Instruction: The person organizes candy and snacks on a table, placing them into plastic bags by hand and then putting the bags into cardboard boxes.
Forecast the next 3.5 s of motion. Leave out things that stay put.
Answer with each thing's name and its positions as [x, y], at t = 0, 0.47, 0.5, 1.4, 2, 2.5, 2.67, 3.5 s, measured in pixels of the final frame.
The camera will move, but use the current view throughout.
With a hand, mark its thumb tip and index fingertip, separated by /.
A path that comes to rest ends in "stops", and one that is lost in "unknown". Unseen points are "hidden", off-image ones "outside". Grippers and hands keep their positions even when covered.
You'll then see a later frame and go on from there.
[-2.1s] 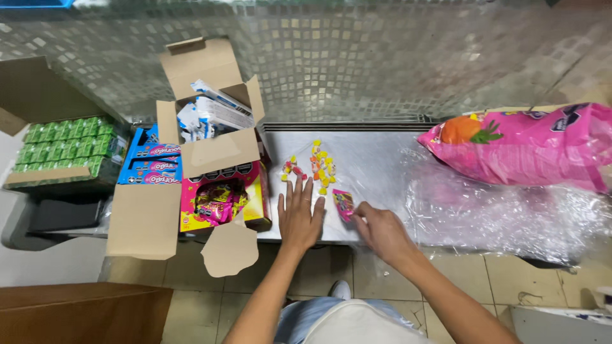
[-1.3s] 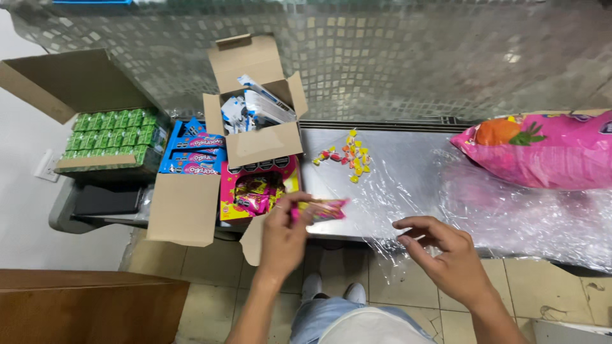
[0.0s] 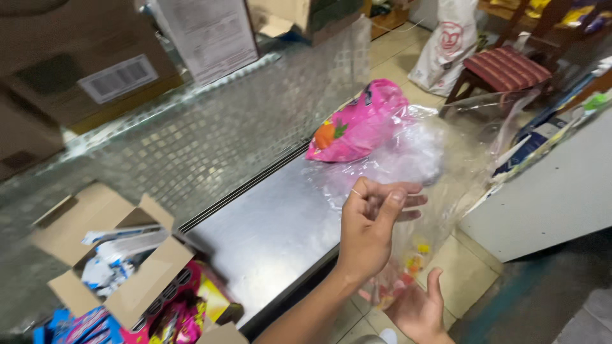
clear plastic bag: [435, 205] [531, 175] [540, 164] [484, 56] [414, 39] [452, 24] [468, 57] [372, 180]
bunch of small yellow and red candies: [402, 274] [602, 189] outside [527, 39] [380, 108] hidden hidden hidden
left hand: [399, 196]/[392, 203] [437, 146]/[436, 141] [439, 142]/[438, 136] [406, 108]/[409, 101] [385, 111]/[395, 94] [410, 93]/[410, 92] [438, 104]/[437, 109] [336, 214]/[339, 219]
right hand: [436, 267]/[394, 265] outside/[601, 162] outside outside outside outside outside [411, 130]/[413, 132]

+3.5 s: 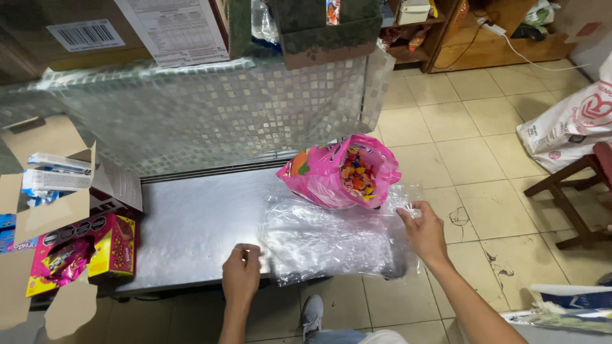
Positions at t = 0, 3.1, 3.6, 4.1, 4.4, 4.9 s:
clear plastic bag of assorted sweets: hidden outside [43, 64] [202, 213] [206, 245] [172, 271]
left hand: [257, 256]/[257, 263] outside outside [159, 189]/[171, 188] [144, 233]/[146, 232] [173, 257]/[171, 240]

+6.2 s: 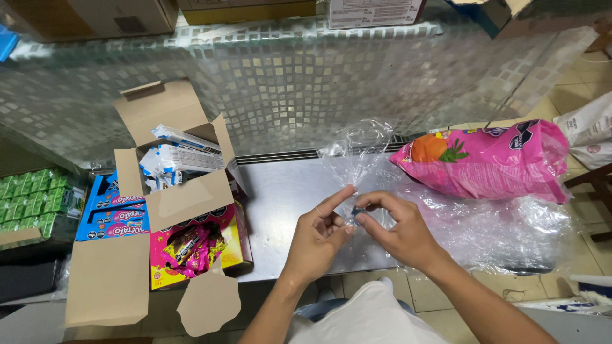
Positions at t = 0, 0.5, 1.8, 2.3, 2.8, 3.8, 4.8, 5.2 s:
clear plastic bag of assorted sweets: [352, 220] [355, 213] [359, 229] [341, 254] [351, 236] [347, 236] [343, 233] [345, 238]
left hand: [355, 234]/[353, 192] [359, 234]/[359, 213] [354, 245]/[366, 231] [348, 228]/[350, 222] [358, 216]/[346, 225] [352, 219]/[346, 219] [328, 202]/[340, 201] [357, 220]/[357, 213]
right hand: [361, 223]/[359, 211] [362, 224]/[367, 207] [371, 212]/[382, 206] [352, 246]/[358, 215] [347, 225]/[352, 202] [364, 213]/[368, 200] [352, 218]/[353, 207] [339, 222]/[353, 201]

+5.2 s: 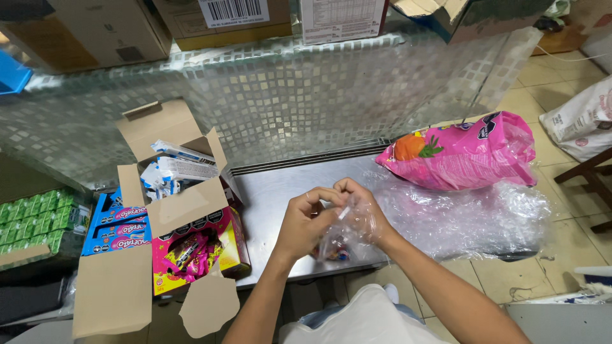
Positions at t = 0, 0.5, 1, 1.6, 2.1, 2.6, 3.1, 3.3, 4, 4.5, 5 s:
left hand: [346, 216]/[346, 209] [318, 215]/[319, 225] [334, 230]/[312, 243] [311, 218]/[315, 200] [339, 218]/[336, 195] [306, 223]/[304, 217] [319, 218]/[315, 222] [312, 222]/[325, 202] [337, 217]/[340, 216] [320, 220]/[329, 219] [335, 216]/[333, 218]
right hand: [331, 220]/[343, 200] [342, 208]/[337, 210] [347, 191]/[346, 196] [371, 200]/[367, 197] [337, 202]/[340, 203] [359, 193]/[359, 193] [360, 198]/[357, 197] [360, 199]/[356, 198] [357, 204]/[360, 194] [351, 204]/[358, 196] [343, 217]/[354, 209]

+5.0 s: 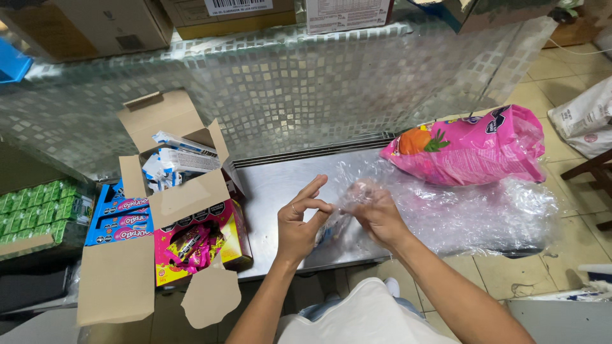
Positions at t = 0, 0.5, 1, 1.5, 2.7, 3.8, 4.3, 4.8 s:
clear plastic bag of assorted sweets: [335, 220] [332, 233] [327, 230] [325, 231] [314, 223] [312, 226] [284, 200] [279, 169]
white and blue wrapped snack bar: hidden hidden hidden hidden [308, 231] [314, 238] [299, 217] hidden
left hand: [336, 212]/[333, 214] [350, 218]/[343, 212] [339, 214]/[345, 200] [333, 210]/[338, 200] [292, 187]/[290, 179] [274, 180]/[288, 193] [249, 151]/[265, 164] [281, 120]/[273, 127]
right hand: [344, 213]/[355, 205] [335, 226]/[334, 220] [343, 208]/[353, 193] [352, 200]/[347, 204] [349, 208]/[343, 214] [352, 203]/[347, 206] [370, 171]/[365, 171] [337, 201]/[341, 183]

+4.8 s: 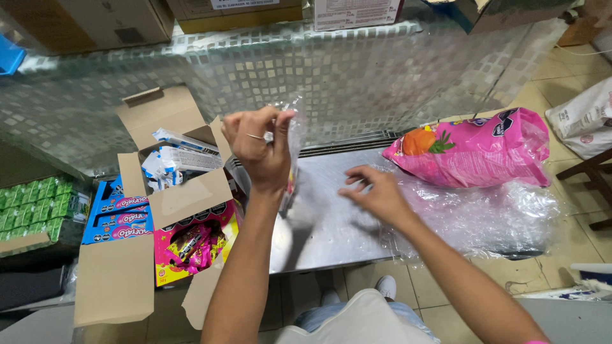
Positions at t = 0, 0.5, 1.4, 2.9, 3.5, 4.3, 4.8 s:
clear plastic bag of assorted sweets: [290, 167] [315, 199] [326, 217] [331, 213] [332, 209] [330, 202] [330, 202]
round multicolored lollipop: hidden hidden hidden [330, 182] [342, 203] [416, 275] [249, 282]
white and blue wrapped snack bar: hidden hidden [315, 201] [330, 226] [339, 228] outside outside
left hand: [293, 117]/[283, 124] [347, 262]/[331, 255] [328, 288]/[325, 291] [296, 180]/[300, 179] [290, 171]/[295, 170] [336, 309]/[344, 260] [263, 325]/[244, 297]
right hand: [342, 199]/[347, 181] [323, 181]/[320, 172] [344, 295]/[330, 263] [327, 231]/[335, 207] [355, 254]/[357, 235] outside/[439, 313] outside/[273, 337]

